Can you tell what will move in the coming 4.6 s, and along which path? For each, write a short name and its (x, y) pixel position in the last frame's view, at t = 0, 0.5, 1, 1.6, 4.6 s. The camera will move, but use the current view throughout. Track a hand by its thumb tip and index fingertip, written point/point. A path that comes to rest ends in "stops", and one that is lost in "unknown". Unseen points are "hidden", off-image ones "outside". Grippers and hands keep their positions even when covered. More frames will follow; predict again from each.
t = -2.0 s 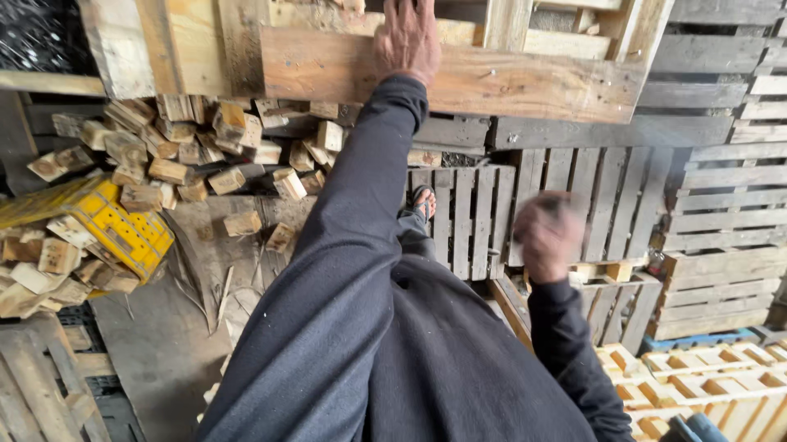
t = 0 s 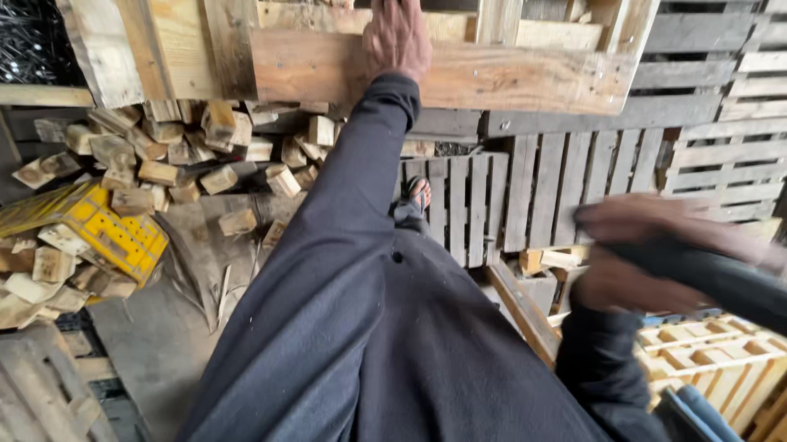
claw hammer with black handle: (713, 276) (491, 129) (477, 140) (495, 126) (694, 212)
left hand: (412, 6)/outside (419, 2)/outside (359, 23)/(360, 16) (394, 61)/(389, 55) outside
right hand: (645, 236)/(604, 203) (484, 179)/(476, 190) (464, 180)/(456, 190) (490, 170)/(490, 178) (655, 224)/(621, 214)

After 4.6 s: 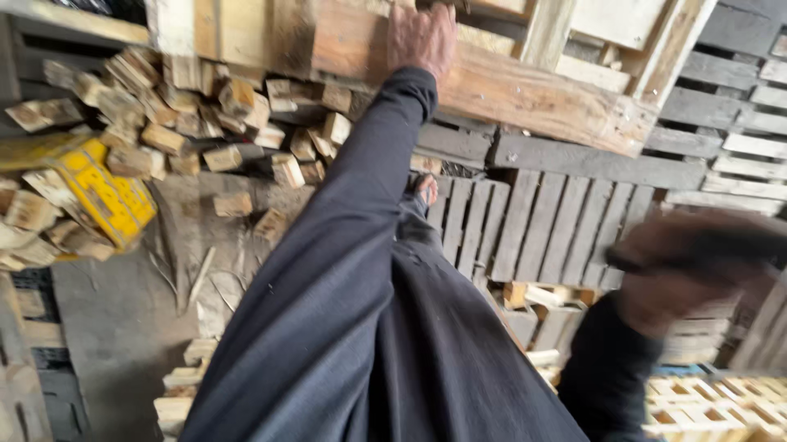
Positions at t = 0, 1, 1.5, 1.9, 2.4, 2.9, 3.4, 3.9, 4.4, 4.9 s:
claw hammer with black handle: (726, 252) (545, 156) (528, 158) (554, 216) (518, 51) outside hidden hidden hidden hidden
reddish wooden plank: (482, 83) (485, 86) (485, 86) (488, 91) (474, 85) (482, 60) (351, 41) (271, 273) (221, 417) outside
left hand: outside/(439, 4) (457, 9)/(443, 25) (453, 5)/(440, 18) (457, 8)/(442, 12) (435, 15)/(424, 17) outside (364, 128)/(353, 123) (274, 302)/(287, 271) (285, 430)/(268, 409) outside/(234, 434)
right hand: (678, 262)/(643, 249) (545, 218)/(532, 226) (521, 201)/(508, 211) (547, 234)/(529, 217) (520, 120)/(528, 121) (552, 0)/outside (366, 180)/(362, 172) (320, 263)/(320, 249) (181, 430)/outside outside

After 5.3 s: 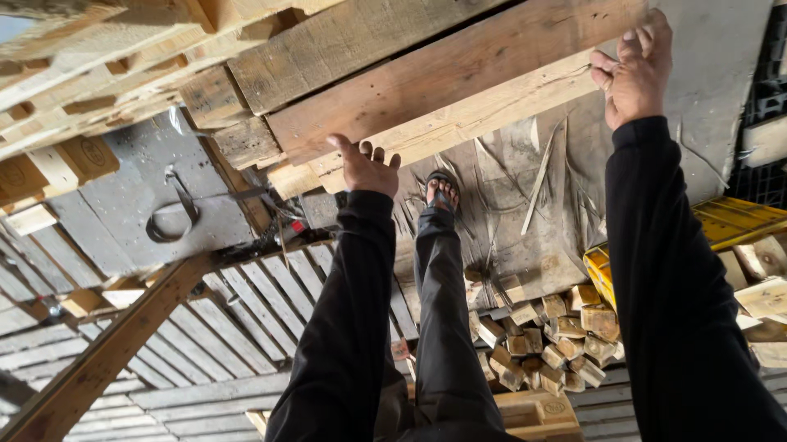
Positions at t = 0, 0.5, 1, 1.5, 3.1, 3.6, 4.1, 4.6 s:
stamped wooden block with grey side: hidden hidden hidden hidden (511, 358) (501, 341) (460, 368) (426, 356)
pale wooden block: hidden hidden hidden hidden hidden hidden (533, 396) (428, 397)
left hand: (325, 123)/(362, 127) (324, 115)/(355, 130) (430, 244)/(433, 238) outside (506, 339)/(529, 331) unknown
right hand: (619, 9)/outside (572, 52)/outside (448, 244)/(448, 223) outside (474, 360)/(477, 357) (505, 336)/(525, 351) (469, 389)/(462, 373) (420, 378)/(423, 360)

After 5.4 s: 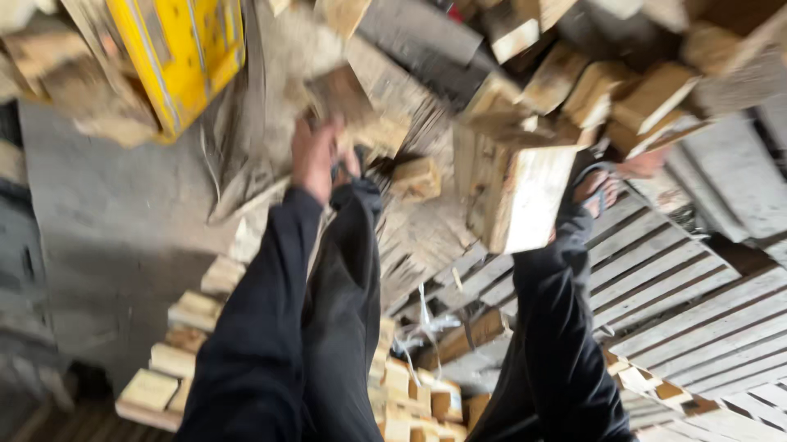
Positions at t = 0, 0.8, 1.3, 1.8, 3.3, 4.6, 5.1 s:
stamped wooden block with grey side: (473, 153) hidden hidden hidden hidden outside outside

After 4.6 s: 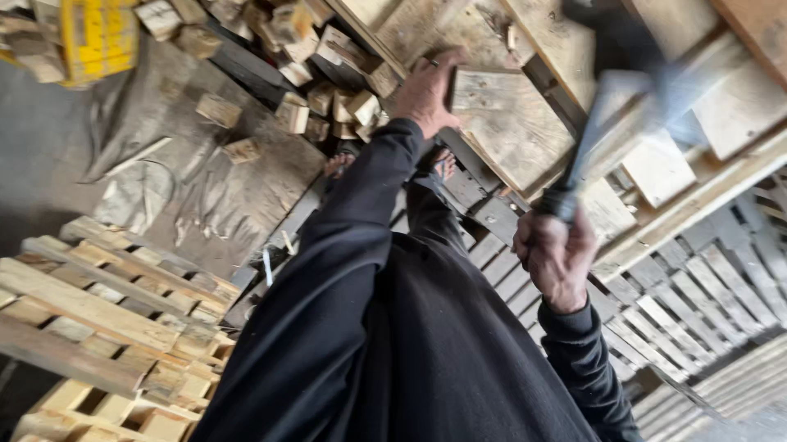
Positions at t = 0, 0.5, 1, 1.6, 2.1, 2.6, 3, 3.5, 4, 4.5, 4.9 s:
claw hammer with black handle: (588, 141) (599, 137) (533, 148) (604, 160) (649, 118) (653, 112) (657, 107) (657, 107) (659, 98) (563, 176) (549, 159)
stamped wooden block with grey side: (486, 93) (489, 94) (479, 95) (616, 23) (619, 31) (615, 19) (498, 83) hidden hidden hidden hidden
wooden block with nails and orange stain: hidden hidden hidden outside outside (461, 50) (372, 48) (477, 62) (509, 96) (519, 90) (521, 88)
left hand: (469, 129)/(465, 55) (469, 132)/(463, 59) (465, 125)/(453, 62) (572, 48)/outside (521, 19)/outside (439, 69)/(425, 39) (331, 66)/(377, 62) (468, 117)/(429, 54) (486, 134)/(485, 65) (500, 123)/(493, 61) (499, 119)/(495, 57)
right hand: (545, 220)/(538, 205) (553, 210)/(539, 211) (505, 204)/(500, 210) (564, 215)/(552, 216) (597, 168)/(599, 175) (604, 56)/outside (491, 111)/(518, 52) (564, 143)/(608, 107) (613, 160)/(622, 159) (530, 249)/(523, 240) (552, 230)/(547, 224)

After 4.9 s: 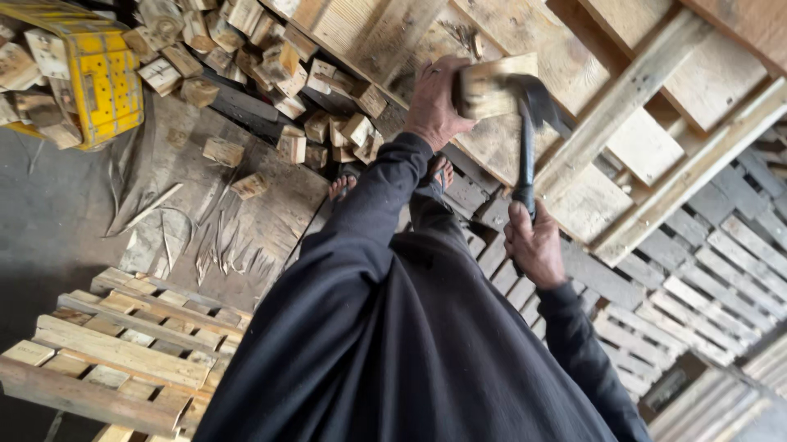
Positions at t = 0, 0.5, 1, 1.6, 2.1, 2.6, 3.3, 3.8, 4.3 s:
claw hammer with black handle: (526, 147) (521, 152) (515, 132) (568, 119) (546, 139) (625, 180) (663, 177) (561, 116) (574, 126)
wooden block with nails and orange stain: (494, 86) (497, 85) (483, 82) (499, 69) (491, 72) (493, 65) (431, 77) (477, 66) (459, 70)
left hand: (480, 118)/(465, 61) (481, 115)/(463, 60) (487, 113)/(468, 56) (490, 102)/(469, 52) (478, 113)/(460, 54) (486, 100)/(464, 40) (434, 119)/(407, 67) (461, 105)/(430, 45) (451, 114)/(415, 48)
right hand: (542, 215)/(539, 211) (521, 211)/(515, 216) (527, 188)/(521, 193) (559, 192)/(550, 201) (526, 203)/(509, 206) (579, 233)/(549, 233) (598, 253)/(563, 234) (567, 197)/(551, 208) (565, 193)/(544, 217)

